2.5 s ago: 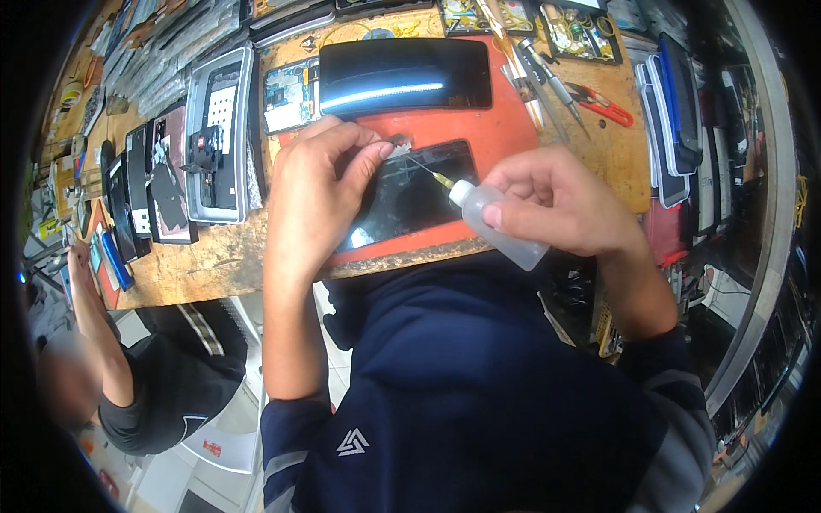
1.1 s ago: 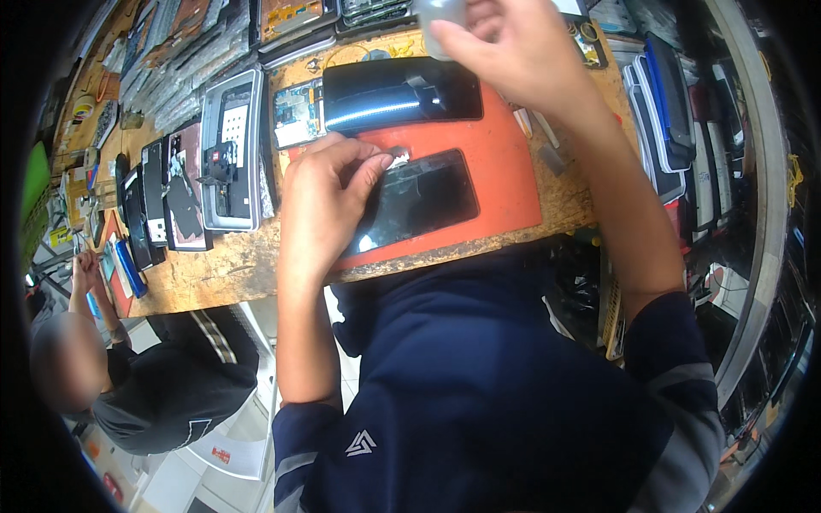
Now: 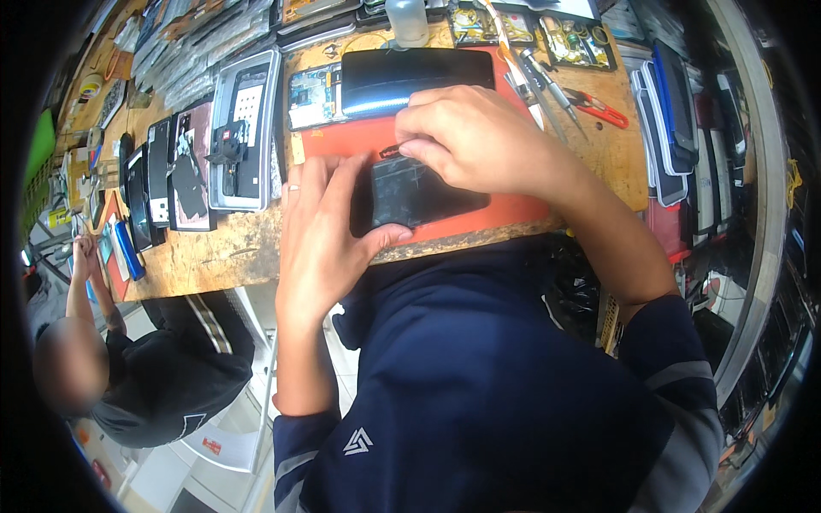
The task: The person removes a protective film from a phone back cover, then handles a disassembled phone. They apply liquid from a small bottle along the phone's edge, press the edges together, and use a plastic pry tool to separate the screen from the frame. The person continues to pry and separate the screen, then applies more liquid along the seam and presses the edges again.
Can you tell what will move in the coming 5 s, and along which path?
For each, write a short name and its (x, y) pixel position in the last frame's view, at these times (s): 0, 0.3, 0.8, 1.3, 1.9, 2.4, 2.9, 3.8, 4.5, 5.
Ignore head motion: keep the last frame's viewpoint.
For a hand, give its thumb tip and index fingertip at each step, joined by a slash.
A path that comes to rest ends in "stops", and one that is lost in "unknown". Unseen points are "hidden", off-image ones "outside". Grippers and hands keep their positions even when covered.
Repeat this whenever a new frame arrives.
blue-framed phone with black screen: (413, 192) (411, 186) (406, 194) (399, 198) (426, 201) (421, 208) (417, 210) (424, 204) (428, 196) (423, 197)
small thin brown pry strip: (391, 151) (392, 143) (395, 168) (393, 193) (405, 201) hidden hidden hidden (409, 197) (409, 194)
crinkled black film sheet: hidden hidden hidden hidden hidden outside outside outside (594, 127) (576, 144)
left hand: (400, 237)/(362, 160) (394, 219)/(369, 153) (397, 220)/(373, 170) (376, 212)/(370, 192) (396, 210)/(387, 204) (385, 218)/(379, 213) (385, 219)/(378, 215) (392, 212)/(388, 208) (398, 207)/(392, 201) (395, 204)/(389, 198)
right hand: (413, 148)/(415, 143) (414, 145)/(417, 135) (421, 169)/(427, 159) (426, 194)/(428, 182) (511, 189)/(490, 138) (589, 129)/(590, 118) (559, 104)/(569, 96) outside (507, 157)/(513, 135) outside

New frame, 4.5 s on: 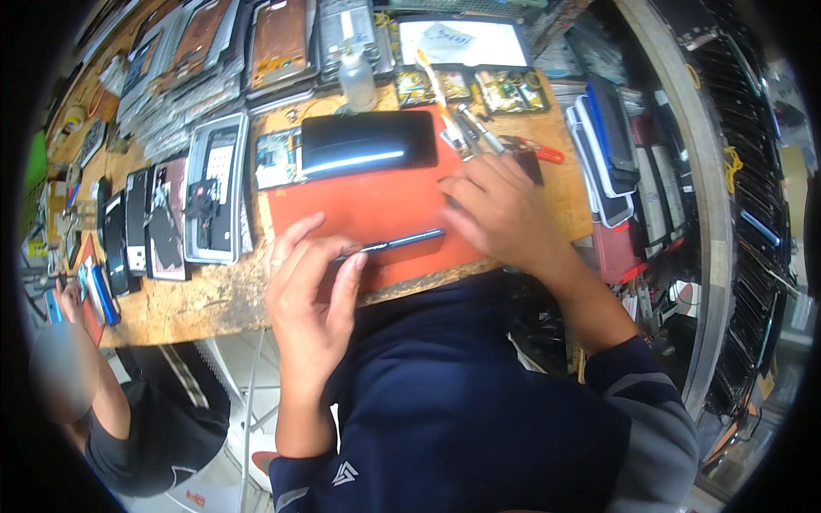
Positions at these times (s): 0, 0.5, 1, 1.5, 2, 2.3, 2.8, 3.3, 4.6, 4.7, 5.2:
crinkled black film sheet: (526, 167) (510, 183) stops
clear plastic pry sheet: hidden (439, 40) (438, 38) (455, 29) (447, 32) (464, 11) (477, 171) (417, 292) (419, 298) stops
left hand: (355, 258)/(349, 252) (352, 255)/(346, 250) (354, 253)/(346, 246) (353, 249)/(346, 244) (350, 248)/(342, 243) (350, 248)/(342, 243) (360, 251)/(351, 244) (364, 252)/(350, 244) (375, 254)/(351, 246) stops
right hand: (451, 205)/(455, 184) (427, 46)/(451, 29) (434, 38)/(452, 30) (457, 10)/(464, 13) (441, 21)/(452, 24) (469, 4)/(488, 11) (504, 161)/(485, 148) (430, 279)/(425, 269) (425, 276)/(418, 265) stops

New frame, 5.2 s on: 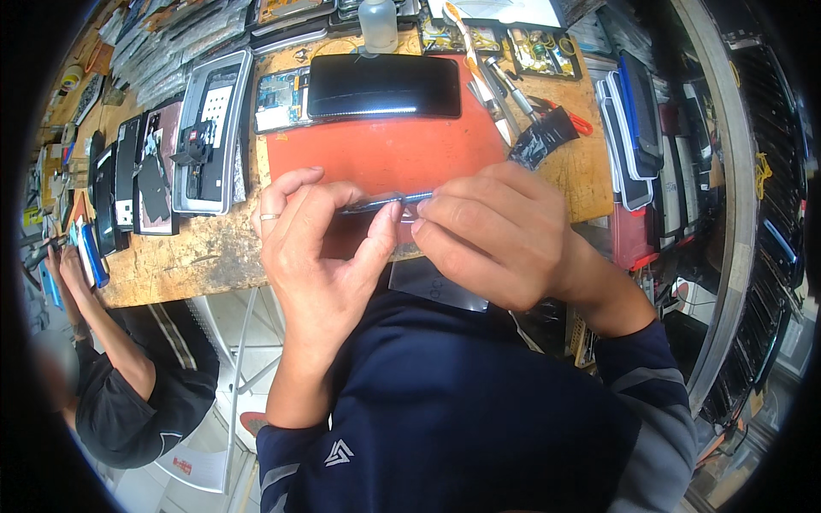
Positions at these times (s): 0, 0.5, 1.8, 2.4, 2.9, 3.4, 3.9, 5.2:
blue-framed phone with black screen: (403, 205) (403, 206) (402, 207) (389, 202) (384, 202) (362, 203) (360, 199) (363, 217)
small thin brown pry strip: (376, 199) (376, 200) (374, 201) (372, 193) (370, 186) (346, 159) (342, 141) (346, 180)
left hand: (383, 212)/(360, 201) (382, 212)/(358, 201) (378, 211)/(358, 201) (347, 206)/(350, 201) (345, 203)/(342, 198) (326, 167)/(320, 163) (323, 148)/(320, 131) (323, 196)/(331, 176)
right hand: (437, 237)/(434, 225) (437, 238)/(436, 225) (439, 241)/(435, 225) (434, 227)/(439, 215) (442, 230)/(435, 216) (474, 175)/(481, 154) (366, 142)/(368, 133) (376, 185)/(372, 176)

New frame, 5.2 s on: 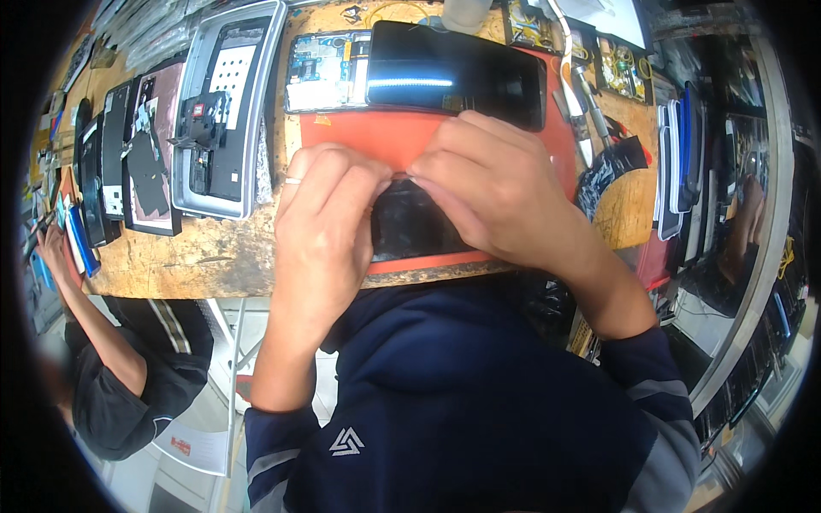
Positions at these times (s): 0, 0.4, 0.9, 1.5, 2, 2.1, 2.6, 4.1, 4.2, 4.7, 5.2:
blue-framed phone with black screen: (417, 222) (408, 216) (406, 219) (397, 210) (414, 201) (412, 203) (413, 216) (436, 215) (437, 216) (433, 220) (438, 228)
small thin brown pry strip: (399, 174) (385, 168) (373, 168) (369, 162) (389, 153) (389, 155) (392, 182) (397, 203) (399, 203) (399, 211) (402, 214)
clear plastic pry sheet: hidden hidden hidden hidden hidden hidden hidden (592, 117) (601, 150) (457, 300) (455, 300)
white and orange toothbrush: (567, 74) (567, 74) (567, 74) (567, 74) (567, 74) (567, 74) (567, 74) (517, 111) (521, 137) stops
left hand: (367, 189)/(382, 168) (350, 187)/(368, 163) (336, 179)/(354, 162) (373, 254)/(328, 145) (368, 226)/(355, 137) (369, 226)/(356, 149) (382, 212)/(356, 176) (403, 215)/(380, 206) (403, 216)/(378, 207) (399, 221)/(376, 213) (406, 226)/(382, 219)
right hand: (434, 184)/(433, 175) (415, 173)/(416, 163) (399, 172)/(403, 164) (397, 163)/(402, 150) (414, 155)/(419, 143) (414, 158)/(419, 146) (422, 187)/(426, 177) (601, 146)/(614, 128) (581, 191)/(599, 167) (476, 297)/(479, 289) (477, 287)/(478, 275)

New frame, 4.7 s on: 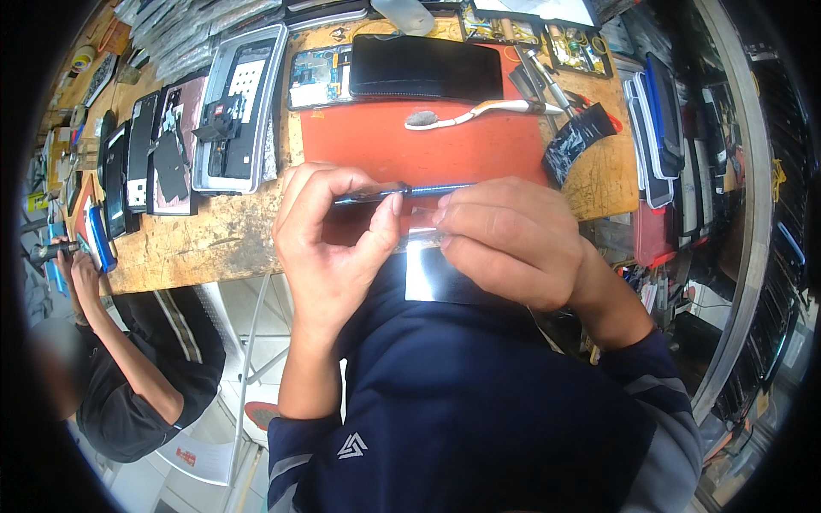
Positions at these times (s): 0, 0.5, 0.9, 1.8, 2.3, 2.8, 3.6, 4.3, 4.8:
blue-framed phone with black screen: (413, 194) (415, 194) (415, 194) (411, 193) (393, 189) (388, 184) (386, 185) (383, 189) (384, 191)
small thin brown pry strip: (384, 189) (385, 190) (385, 190) (376, 191) (351, 166) (305, 146) (317, 135) stops
clear plastic pry sheet: (436, 256) (434, 256) (433, 255) (429, 250) (442, 250) (428, 200) (408, 131) (364, 138) (352, 139)
left hand: (384, 199)/(363, 190) (390, 202)/(367, 193) (390, 202)/(367, 192) (380, 193)/(370, 193) (340, 176)/(335, 170) (302, 150)/(308, 147) (317, 144)/(316, 144) stops
right hand: (456, 257)/(453, 240) (455, 246)/(450, 226) (450, 242)/(450, 223) (449, 231)/(442, 211) (441, 205)/(427, 191) (422, 152)/(425, 145) (419, 148)/(420, 139) (372, 152)/(381, 144) (367, 153)/(380, 145)

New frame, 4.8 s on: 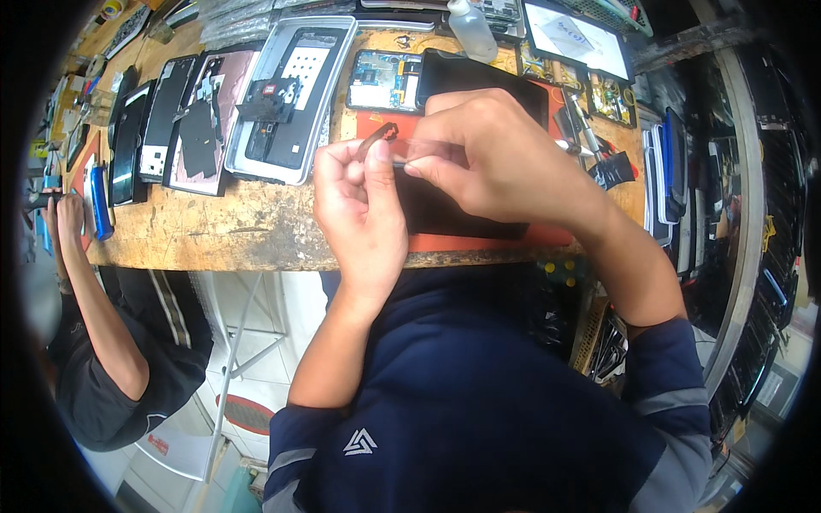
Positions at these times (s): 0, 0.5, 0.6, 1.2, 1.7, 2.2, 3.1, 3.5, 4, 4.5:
blue-framed phone with black screen: (434, 205) (446, 203) (447, 202) (448, 204) (425, 203) (427, 207) (425, 207) (429, 204) (421, 196) (430, 225)
small thin brown pry strip: (377, 137) (379, 137) (378, 136) (359, 136) (343, 137) (342, 136) (342, 134) (344, 133) (292, 171) (362, 252)
clear plastic pry sheet: (410, 149) (468, 154) (463, 151) (514, 166) (538, 182) (538, 183) (524, 208) (528, 201) (541, 198) (521, 249)
left hand: (378, 143)/(374, 146) (379, 144)/(374, 148) (380, 141)/(372, 146) (358, 141)/(348, 147) (342, 143)/(335, 152) (341, 144)/(332, 150) (342, 141)/(332, 150) (344, 140)/(334, 149) (300, 178)/(302, 168) (363, 259)/(349, 254)
right hand: (425, 166)/(437, 160) (474, 172)/(480, 166) (469, 173)/(477, 166) (521, 181)/(519, 180) (531, 193)/(528, 192) (533, 198)/(529, 202) (520, 223)/(520, 227) (525, 209)/(524, 211) (542, 211)/(539, 202) (532, 253)/(535, 238)

